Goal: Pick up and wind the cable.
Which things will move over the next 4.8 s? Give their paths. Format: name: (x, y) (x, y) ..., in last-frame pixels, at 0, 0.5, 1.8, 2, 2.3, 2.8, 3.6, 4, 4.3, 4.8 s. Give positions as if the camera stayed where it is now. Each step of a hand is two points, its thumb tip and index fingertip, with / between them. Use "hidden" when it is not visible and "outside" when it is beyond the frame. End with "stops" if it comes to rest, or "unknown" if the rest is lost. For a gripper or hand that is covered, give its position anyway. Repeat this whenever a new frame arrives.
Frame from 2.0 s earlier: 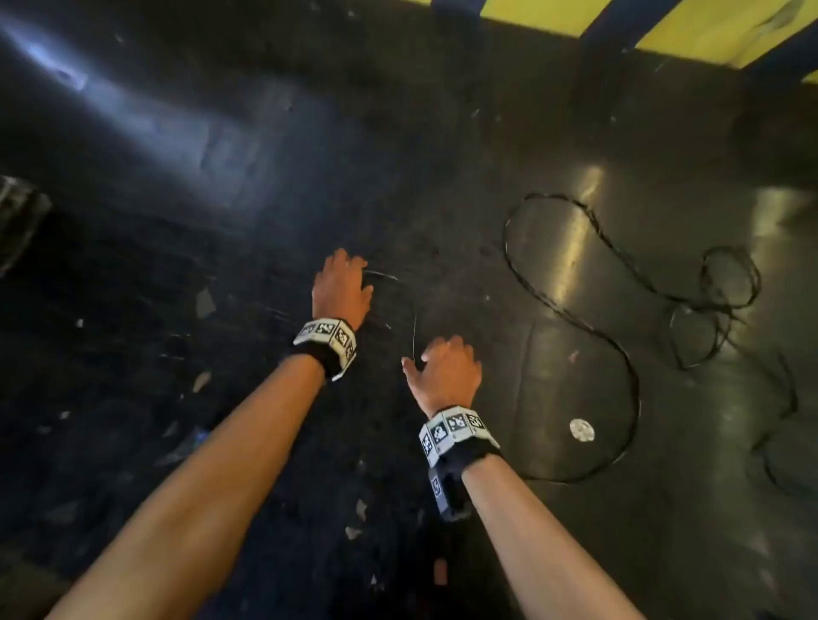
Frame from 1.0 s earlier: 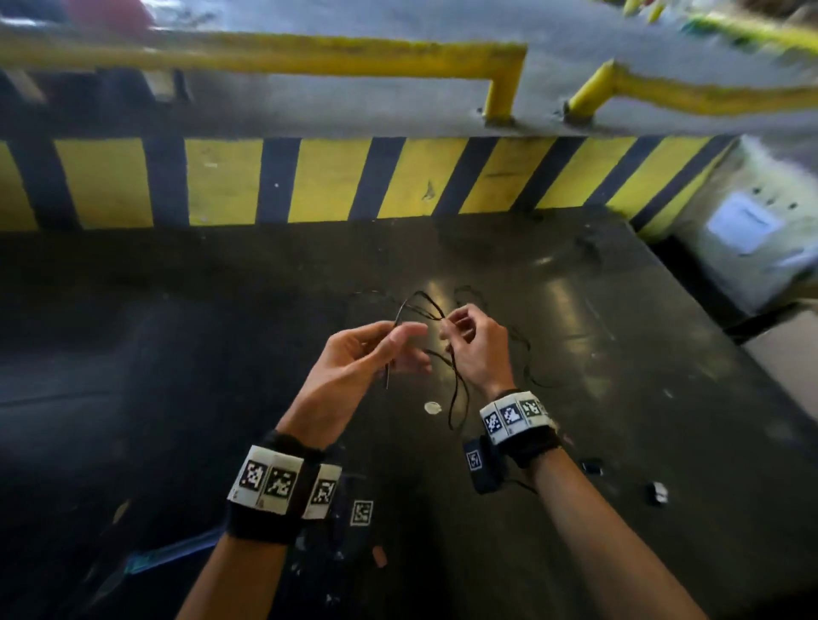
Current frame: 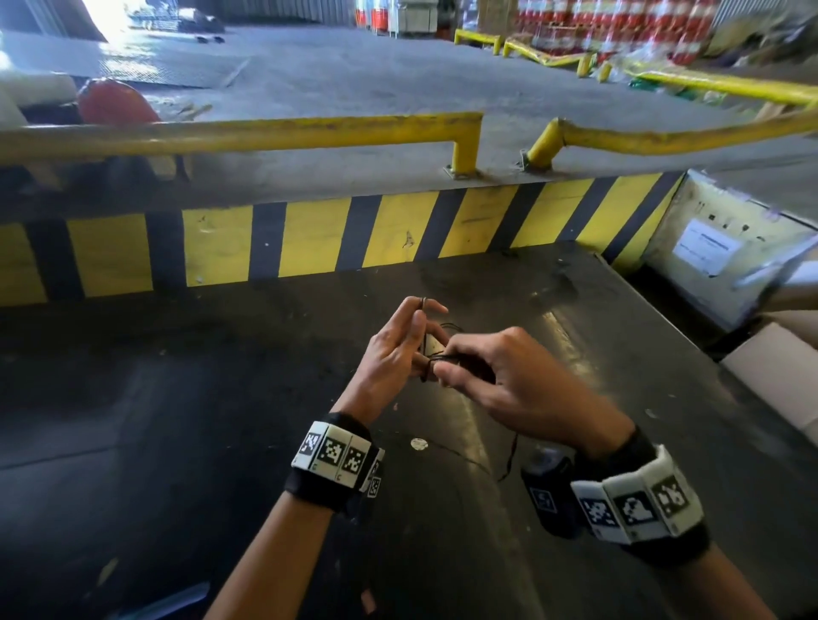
black cable: (435, 358) (436, 330) (337, 316) (366, 327) (385, 335) (349, 326) (338, 293) (368, 351) (377, 342) (324, 312)
left hand: (422, 312)/(441, 314) (413, 299)/(449, 291) (311, 263)/(334, 261) (345, 297)/(367, 298) (358, 308)/(389, 306) (332, 295)/(353, 294) (293, 264)/(323, 255) (349, 326)/(372, 330) (333, 320)/(376, 319) (304, 290)/(324, 288)
right hand: (435, 367)/(441, 381) (429, 264)/(435, 285) (344, 391)/(354, 421) (374, 278)/(375, 292) (379, 278)/(384, 300) (349, 396)/(361, 420) (350, 395)/(357, 436) (366, 309)/(375, 329) (365, 300)/(361, 324) (332, 413)/(349, 436)

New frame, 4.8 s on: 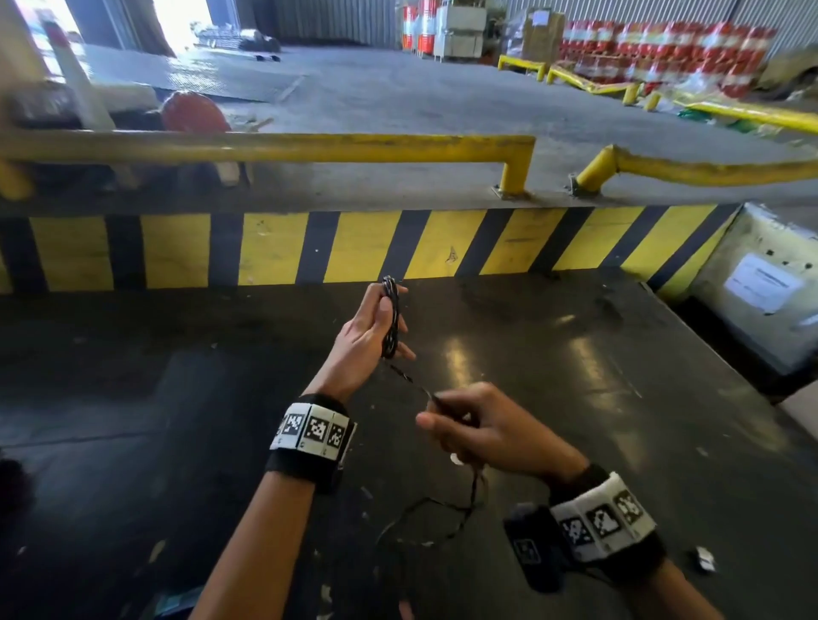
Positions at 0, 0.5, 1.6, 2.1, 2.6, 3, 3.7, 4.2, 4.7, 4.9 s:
black cable: (390, 320) (423, 364) (409, 338) (421, 374) (409, 331) (394, 359) (430, 405) (403, 386) (392, 376) (401, 379)
left hand: (390, 296)/(407, 297) (413, 335)/(451, 335) (392, 311)/(431, 305) (422, 350)/(443, 355) (395, 305)/(426, 303) (393, 341)/(407, 340) (416, 371)/(469, 381) (378, 355)/(431, 358) (367, 354)/(404, 345) (386, 358)/(404, 344)
right hand: (419, 417)/(435, 441) (435, 332)/(426, 349) (416, 393)/(412, 416) (455, 326)/(457, 337) (415, 387)/(410, 416) (421, 409)/(431, 439) (458, 367)/(447, 370) (448, 393)/(421, 372) (430, 422)/(425, 413) (430, 425)/(426, 417)

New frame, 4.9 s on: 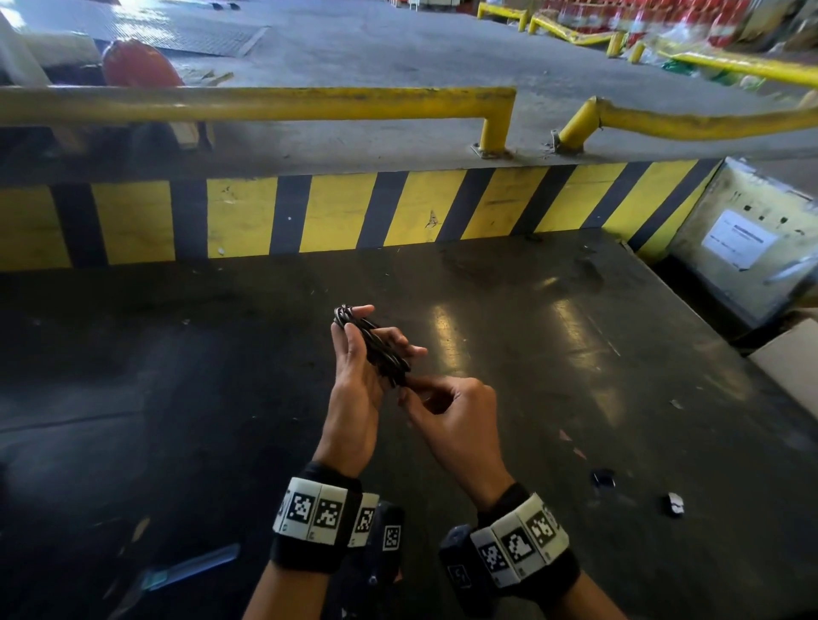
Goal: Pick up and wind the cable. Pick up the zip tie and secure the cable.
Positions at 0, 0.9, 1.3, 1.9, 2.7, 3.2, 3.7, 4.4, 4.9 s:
black cable: (372, 345) (380, 378) (391, 399) (418, 415) (572, 527) (557, 476) (555, 458) (528, 445) (507, 425)
black strap tie: (603, 479) (603, 479) (603, 479) (603, 479) (603, 479) (603, 479) (595, 460) (569, 402) (552, 398)
left hand: (353, 324)/(373, 308) (362, 356)/(386, 342) (384, 385)/(405, 383) (395, 379)/(419, 398) (579, 490)/(578, 511) (551, 453)/(554, 476) (544, 436)/(546, 458) (514, 408)/(506, 437) (488, 387)/(491, 427)
right hand: (404, 392)/(400, 383) (408, 413)/(427, 377) (398, 433)/(407, 380) (427, 398)/(417, 374) (600, 508)/(582, 534) (629, 497)/(627, 496) (597, 463)/(602, 470) (542, 404)/(552, 396) (532, 389)/(509, 387)

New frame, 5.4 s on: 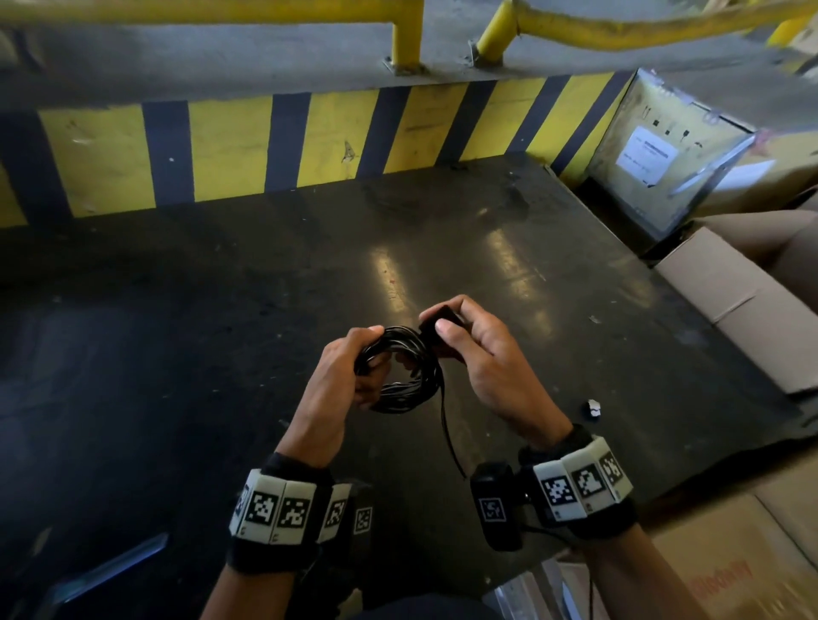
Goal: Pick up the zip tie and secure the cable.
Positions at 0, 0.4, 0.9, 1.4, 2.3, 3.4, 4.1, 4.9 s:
black cable: (401, 369) (391, 372) (382, 370) (385, 374) (344, 333) (397, 354) (495, 421) (488, 395)
black strap tie: (440, 323) (408, 329) (398, 324) (402, 331) (309, 290) (368, 393) (476, 454) (473, 415)
left hand: (376, 326)/(375, 369) (367, 330)/(369, 365) (360, 328)/(370, 361) (359, 332)/(371, 365) (298, 323)/(337, 328) (374, 337)/(363, 308) (488, 396)/(491, 378) (482, 378)/(483, 367)
right hand: (438, 319)/(420, 322) (409, 329)/(394, 321) (374, 358)/(385, 323) (389, 328)/(403, 352) (376, 325)/(385, 290) (421, 318)/(412, 301) (536, 390)/(523, 377) (587, 402)/(595, 394)

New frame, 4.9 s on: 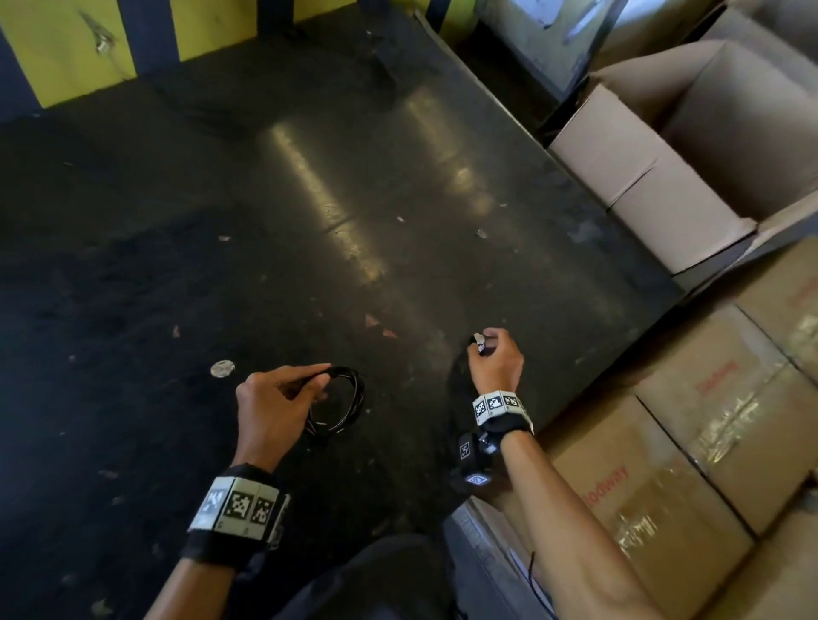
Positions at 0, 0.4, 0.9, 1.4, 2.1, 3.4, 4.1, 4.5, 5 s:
black cable: (334, 401) (311, 398) (258, 446) (216, 536) (184, 533) (147, 572) (183, 574) (177, 477) (191, 437)
black strap tie: (314, 436) (304, 434) (242, 506) (192, 610) (156, 598) outside outside (120, 500) (146, 457)
black strap tie with white label: (483, 343) (439, 338) (319, 336) (271, 414) (202, 444) (165, 470) (197, 499) (241, 436) (236, 414)
left hand: (322, 382)/(324, 364) (296, 377)/(296, 358) (227, 415)/(238, 391) (180, 500)/(199, 465) (154, 500)/(159, 466) (105, 517)/(121, 485) (141, 522)/(155, 507) (150, 481)/(141, 502) (152, 438)/(158, 465)
right hand: (472, 348)/(480, 336) (432, 337)/(429, 342) (306, 342)/(319, 347) (240, 428)/(272, 442) (189, 458)/(189, 469) (135, 519)/(146, 486) (172, 485)/(192, 488) (219, 422)/(233, 428) (224, 411)/(233, 408)

